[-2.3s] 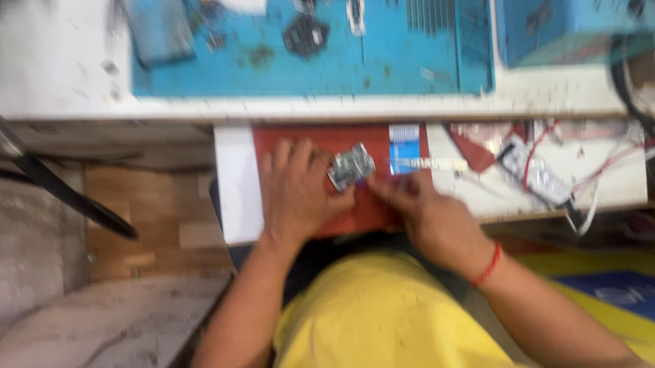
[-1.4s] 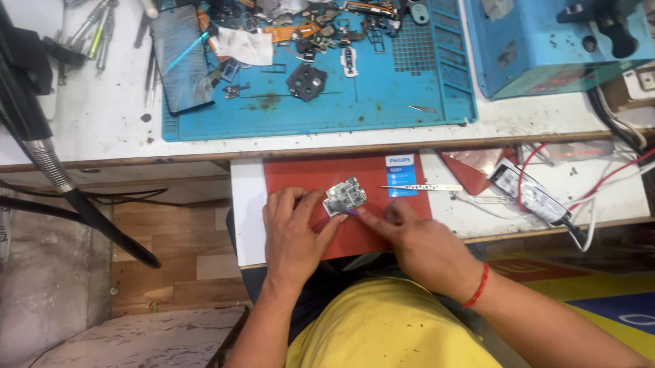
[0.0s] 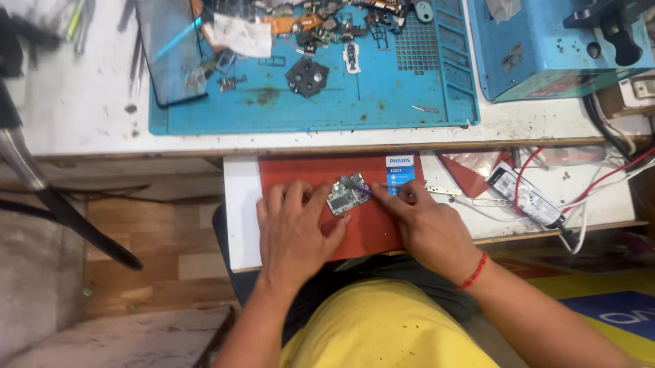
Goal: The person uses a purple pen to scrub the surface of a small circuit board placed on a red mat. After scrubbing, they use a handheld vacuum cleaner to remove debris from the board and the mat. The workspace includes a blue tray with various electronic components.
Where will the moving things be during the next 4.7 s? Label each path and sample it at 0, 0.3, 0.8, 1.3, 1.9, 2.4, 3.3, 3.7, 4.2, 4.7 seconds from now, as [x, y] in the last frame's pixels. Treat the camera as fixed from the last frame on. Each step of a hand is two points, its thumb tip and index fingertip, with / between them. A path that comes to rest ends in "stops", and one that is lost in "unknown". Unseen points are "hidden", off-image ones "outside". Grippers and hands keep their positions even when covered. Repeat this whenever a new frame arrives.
small green circuit board: [347, 194] [350, 195] [355, 189] [338, 202] [334, 199] [329, 203] [337, 204] [333, 203] [332, 194] [321, 204]
purple toothbrush: [366, 190] [355, 211] [365, 205] [360, 194] [343, 216] [347, 187] [346, 219] [330, 204] [340, 212] [349, 191]
left hand: [344, 220]/[330, 187] [345, 217]/[331, 189] [345, 211]/[332, 190] [342, 214]/[320, 196] [335, 225]/[317, 199] [332, 224]/[313, 200] [334, 231]/[305, 194] [332, 229]/[307, 200] [327, 224]/[302, 191] [325, 222]/[308, 196]
right hand: [399, 218]/[373, 189] [399, 237]/[363, 207] [405, 232]/[373, 200] [407, 227]/[370, 194] [391, 228]/[349, 200] [390, 220]/[355, 187] [386, 238]/[343, 214] [380, 230]/[343, 208] [390, 233]/[348, 211] [396, 219]/[357, 192]

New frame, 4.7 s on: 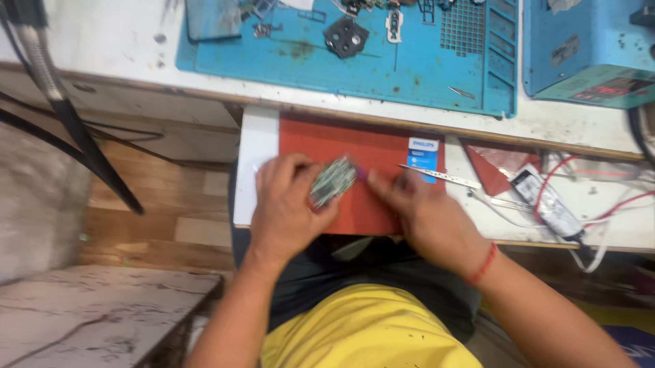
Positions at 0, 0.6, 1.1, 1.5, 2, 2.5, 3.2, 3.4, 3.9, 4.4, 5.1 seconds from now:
small green circuit board: [333, 181] [327, 184] [345, 179] [344, 177] [345, 178] [344, 175] [343, 173] [343, 177] [352, 179] [352, 172] [357, 173]
purple toothbrush: [362, 174] [359, 169] [388, 193] [361, 181] [364, 183] [358, 196] [341, 186] [361, 174] [360, 197] [362, 190] [364, 171]
left hand: [334, 200]/[322, 171] [333, 206]/[320, 171] [339, 194]/[337, 146] [339, 195]/[334, 149] [336, 189]/[322, 156] [333, 190]/[325, 156] [329, 197]/[328, 162] [331, 197]/[325, 157] [335, 198]/[324, 173] [347, 197]/[329, 163] [346, 195]/[332, 170]
right hand: [405, 210]/[371, 175] [404, 206]/[372, 173] [426, 228]/[402, 201] [395, 212]/[372, 187] [407, 208]/[376, 188] [416, 218]/[385, 200] [397, 214]/[358, 190] [403, 204]/[368, 175] [397, 224]/[367, 193] [404, 221]/[373, 188] [400, 207]/[373, 173]

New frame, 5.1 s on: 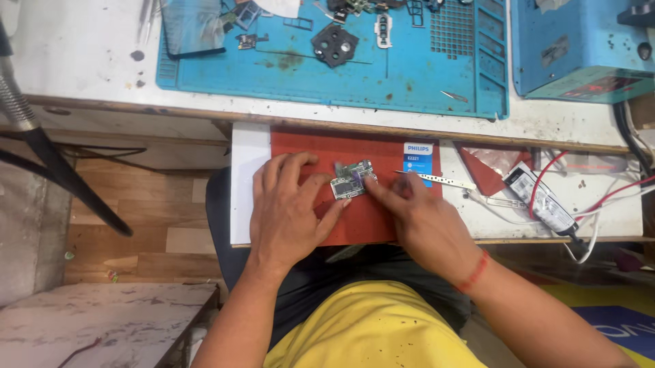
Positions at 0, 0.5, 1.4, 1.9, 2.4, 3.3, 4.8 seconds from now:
small green circuit board: [352, 180] [350, 183] [353, 181] [353, 176] [358, 176] [353, 184] [365, 174]
purple toothbrush: [359, 177] [368, 177] [364, 189] [347, 181] [360, 194] [453, 159] [364, 189]
left hand: [342, 204]/[326, 179] [342, 203]/[325, 165] [339, 206]/[330, 182] [344, 203]/[327, 158] [328, 197]/[331, 162] [360, 197]/[348, 168] [356, 197]/[343, 175]
right hand: [399, 212]/[368, 179] [410, 214]/[378, 178] [402, 224]/[372, 189] [394, 225]/[359, 184] [405, 223]/[372, 195] [456, 176]/[465, 163] [406, 219]/[374, 182]

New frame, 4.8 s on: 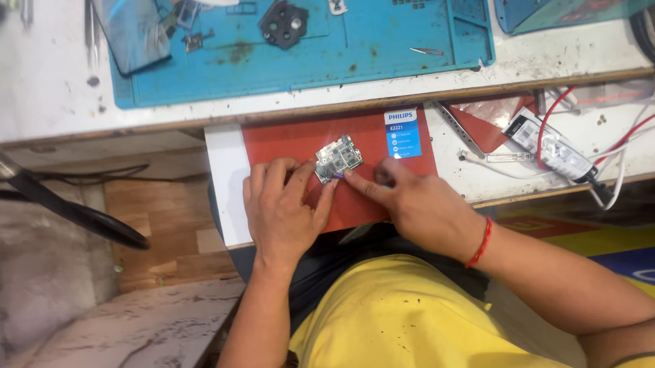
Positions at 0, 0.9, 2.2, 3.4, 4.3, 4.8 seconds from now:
small green circuit board: [337, 159] [337, 159] [331, 157] [333, 149] [325, 159] [322, 184]
purple toothbrush: [341, 175] [367, 144] [334, 155] [344, 174] [386, 149] [347, 193]
left hand: [332, 185]/[314, 165] [330, 187]/[311, 169] [330, 184]/[310, 169] [317, 166]/[313, 146] [337, 141]/[316, 132] [329, 204]/[301, 173]
right hand: [391, 197]/[348, 166] [412, 181]/[381, 140] [386, 183]/[342, 153] [394, 195]/[356, 169] [414, 176]/[397, 154] [395, 214]/[352, 188]

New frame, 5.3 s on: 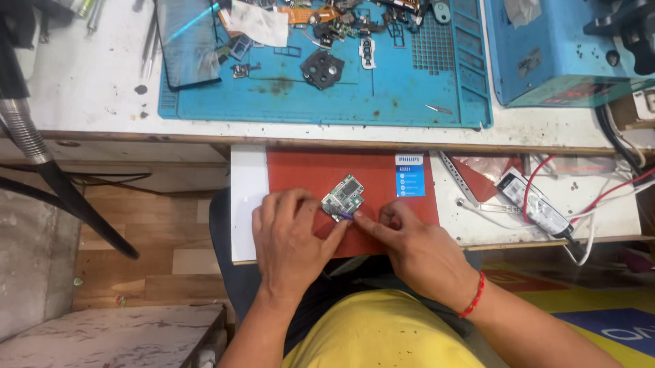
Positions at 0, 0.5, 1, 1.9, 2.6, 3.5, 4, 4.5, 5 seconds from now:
purple toothbrush: [349, 216] [349, 214] [360, 202] [344, 203] [360, 186] [372, 181] [363, 184] [349, 212] [363, 216]
right hand: [387, 234]/[356, 210] [396, 235]/[359, 207] [400, 222]/[365, 199] [385, 227]/[350, 197] [404, 221]/[375, 188] [412, 218]/[384, 185] [406, 222]/[374, 183] [398, 234]/[361, 207] [405, 231]/[365, 204]

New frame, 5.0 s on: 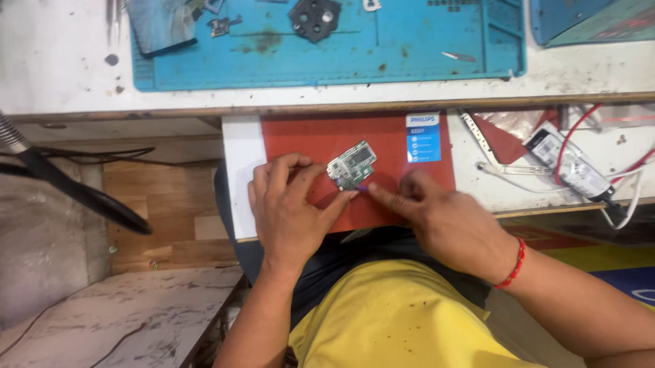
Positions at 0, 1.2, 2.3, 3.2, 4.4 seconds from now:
purple toothbrush: [363, 189] [368, 181] [351, 186] [363, 185] [360, 163]

